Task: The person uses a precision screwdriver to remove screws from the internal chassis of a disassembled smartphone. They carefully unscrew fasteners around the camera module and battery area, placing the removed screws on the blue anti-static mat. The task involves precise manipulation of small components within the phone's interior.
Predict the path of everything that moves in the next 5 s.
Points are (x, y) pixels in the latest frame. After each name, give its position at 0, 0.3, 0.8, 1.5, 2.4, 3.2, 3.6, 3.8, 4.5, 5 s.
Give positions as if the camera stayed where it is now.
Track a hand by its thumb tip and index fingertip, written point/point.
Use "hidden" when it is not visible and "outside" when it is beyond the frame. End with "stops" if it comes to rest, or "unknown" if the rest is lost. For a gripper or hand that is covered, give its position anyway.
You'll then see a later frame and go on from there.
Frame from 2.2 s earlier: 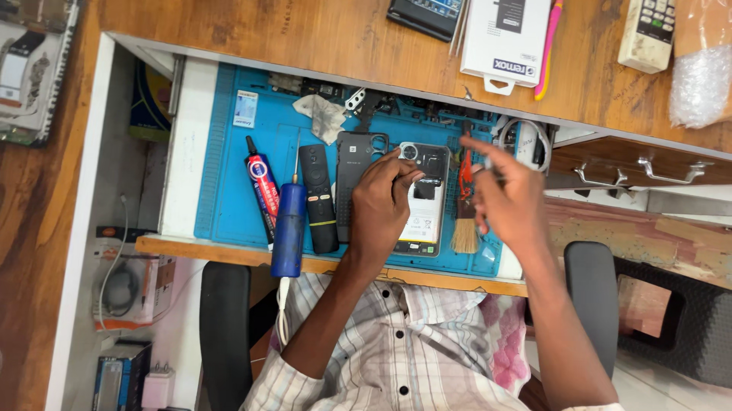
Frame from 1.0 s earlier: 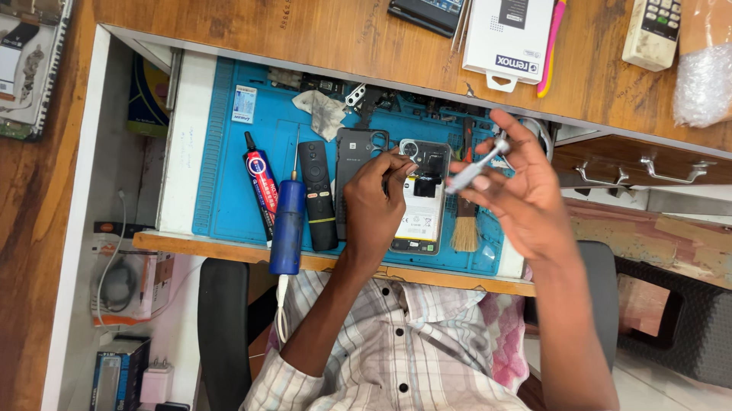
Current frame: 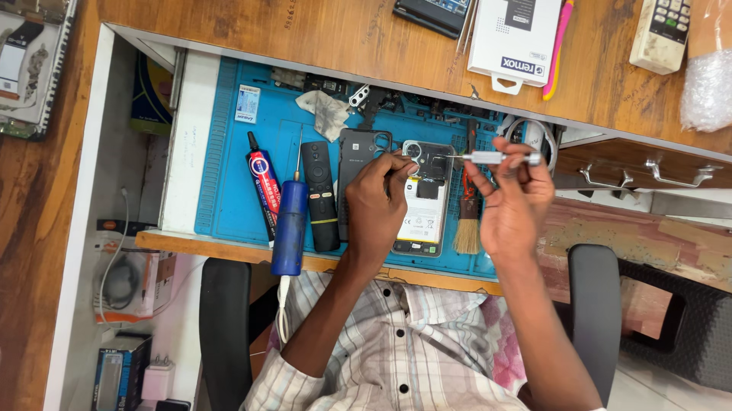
silver precision screwdriver: (494, 158) (473, 164) (475, 162) (468, 150) (469, 149) (470, 149) (467, 150) (456, 154) (448, 146) (451, 146)
left hand: (410, 164)/(406, 167) (409, 164)/(406, 167) (409, 165)/(406, 168) (410, 166)/(408, 166) (413, 169)/(412, 171) (419, 174)/(413, 177) (421, 175)/(416, 175) (420, 174)/(415, 175) (404, 160)/(401, 158) (412, 163)/(408, 156)
right hand: (506, 160)/(507, 156) (482, 158)/(482, 154) (489, 154)/(488, 142) (458, 159)/(502, 120) (459, 153)/(504, 119) (460, 152)/(506, 118) (454, 158)/(498, 122) (443, 159)/(460, 126) (459, 154)/(454, 122) (459, 146)/(454, 115)

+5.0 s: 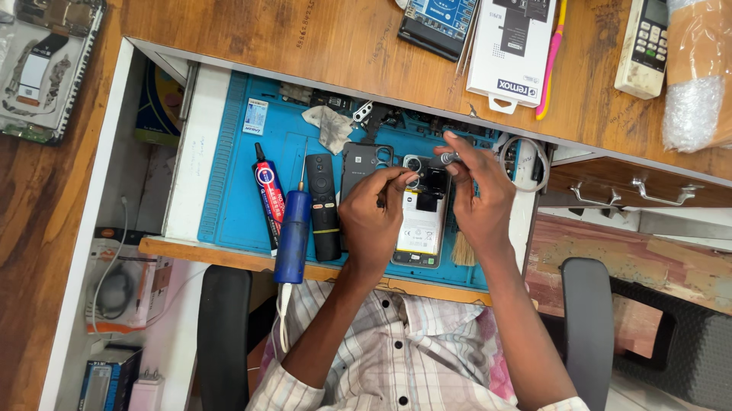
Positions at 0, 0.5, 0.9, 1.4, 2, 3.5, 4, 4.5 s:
silver precision screwdriver: (446, 159) (440, 163) (439, 156) (448, 162) (412, 241) (477, 261) (506, 267) (507, 271)
left hand: (410, 174)/(406, 169) (486, 268)/(512, 263) (527, 293)/(552, 294) (547, 357)/(568, 358) outside (418, 267)/(410, 265) (428, 258)/(435, 253) (431, 264)/(437, 259)
right hand: (454, 159)/(447, 131) (441, 164)/(441, 133) (448, 161)/(444, 129) (448, 170)/(461, 135) (410, 250)/(425, 214) (472, 277)/(524, 228) (500, 279)/(557, 243) (501, 281)/(558, 248)

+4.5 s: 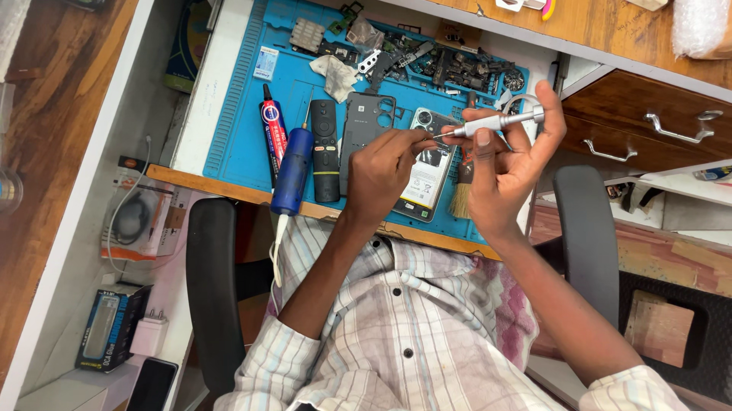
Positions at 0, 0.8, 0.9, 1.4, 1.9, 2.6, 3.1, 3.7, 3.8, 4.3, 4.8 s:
silver precision screwdriver: (487, 124) (477, 128) (482, 125) (489, 103) (496, 103) (497, 104) (496, 102) (494, 101) (493, 103) (493, 98) (492, 95)
left hand: (419, 141)/(424, 133) (427, 146)/(428, 136) (428, 145)/(426, 136) (432, 148)/(424, 145) (435, 154)/(427, 143) (438, 155)/(426, 145) (440, 156)/(427, 148) (438, 157)/(426, 149) (440, 157)/(426, 150) stops
right hand: (481, 132)/(536, 95) (465, 141)/(512, 98) (471, 136)/(521, 92) (478, 104)/(520, 73) (484, 107)/(530, 71) (482, 103)/(530, 69) (478, 99)/(532, 66) (476, 102)/(531, 66) (477, 102)/(531, 65) (473, 90)/(514, 63) (470, 86)/(507, 65)

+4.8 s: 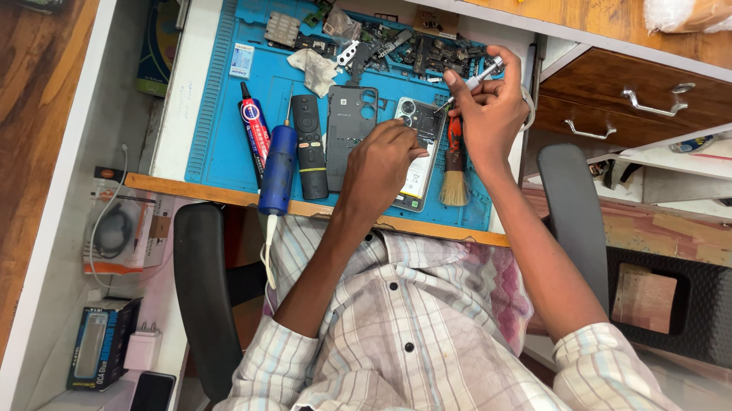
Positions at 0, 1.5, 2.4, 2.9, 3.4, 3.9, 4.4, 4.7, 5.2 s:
silver precision screwdriver: (471, 83) (470, 84) (452, 90) (453, 88) (453, 106) (448, 108) (457, 103) (462, 73) (456, 74)
left hand: (425, 154)/(413, 141) (425, 155)/(414, 143) (421, 150)/(411, 142) (419, 147)/(409, 142) (416, 140)/(408, 136) (415, 141)/(405, 136) (411, 138)/(402, 135) stops
right hand: (448, 75)/(484, 51) (445, 79)/(488, 46) (454, 100)/(451, 56) (464, 102)/(453, 59) (443, 119)/(485, 62) (438, 121)/(475, 64) (446, 114)/(489, 61) (455, 79)/(489, 29) (449, 81)/(482, 31)

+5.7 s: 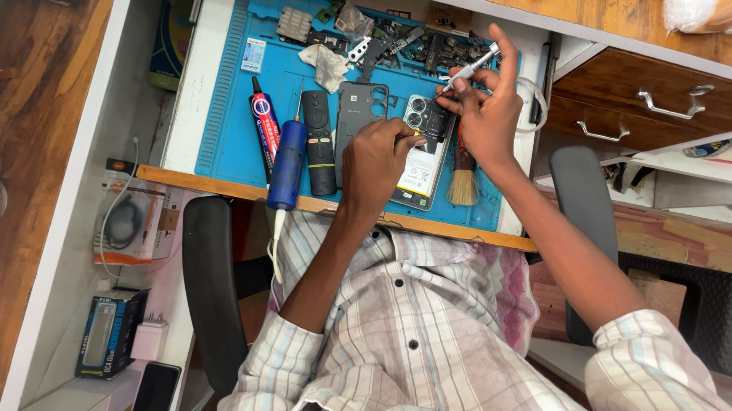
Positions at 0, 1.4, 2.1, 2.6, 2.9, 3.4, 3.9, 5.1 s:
silver precision screwdriver: (467, 73) (458, 76) (452, 75) (446, 82) (458, 82) (443, 94) (457, 78) (448, 72)
right hand: (459, 80)/(494, 29) (455, 84)/(476, 34) (437, 88)/(451, 38) (454, 96)/(446, 53) (442, 93)/(486, 41) (431, 105)/(463, 49) (445, 89)/(483, 40) (434, 84)/(477, 32)

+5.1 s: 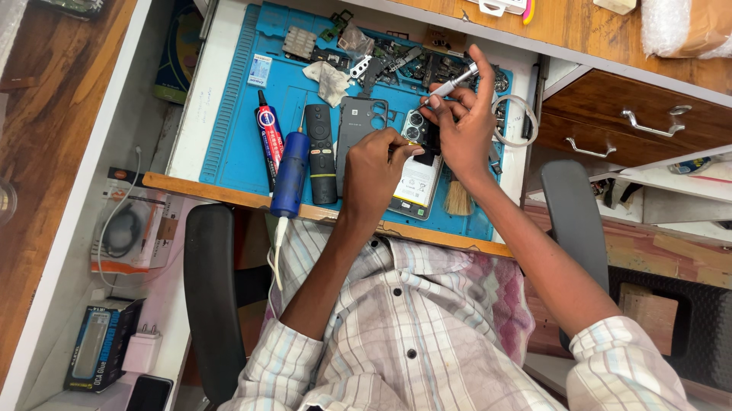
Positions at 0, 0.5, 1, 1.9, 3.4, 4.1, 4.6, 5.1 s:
silver precision screwdriver: (448, 87) (448, 87) (424, 93) (428, 84) (445, 148) (426, 169) (477, 126) (464, 129)
opened smartphone with white battery: (419, 164) (419, 164) (419, 164) (419, 164) (419, 164) (422, 146) stops
left hand: (418, 147)/(404, 147) (419, 149)/(404, 148) (419, 150)/(405, 147) (419, 150)/(404, 147) (403, 136)/(392, 141) (408, 140)/(394, 144) (430, 158)/(418, 149) (428, 156)/(419, 149)
right hand: (435, 98)/(476, 51) (435, 98)/(475, 52) (429, 102)/(420, 63) (417, 104)/(427, 58) (440, 159)/(436, 152) (427, 209)/(419, 170) (469, 128)/(513, 77) (455, 133)/(488, 86)

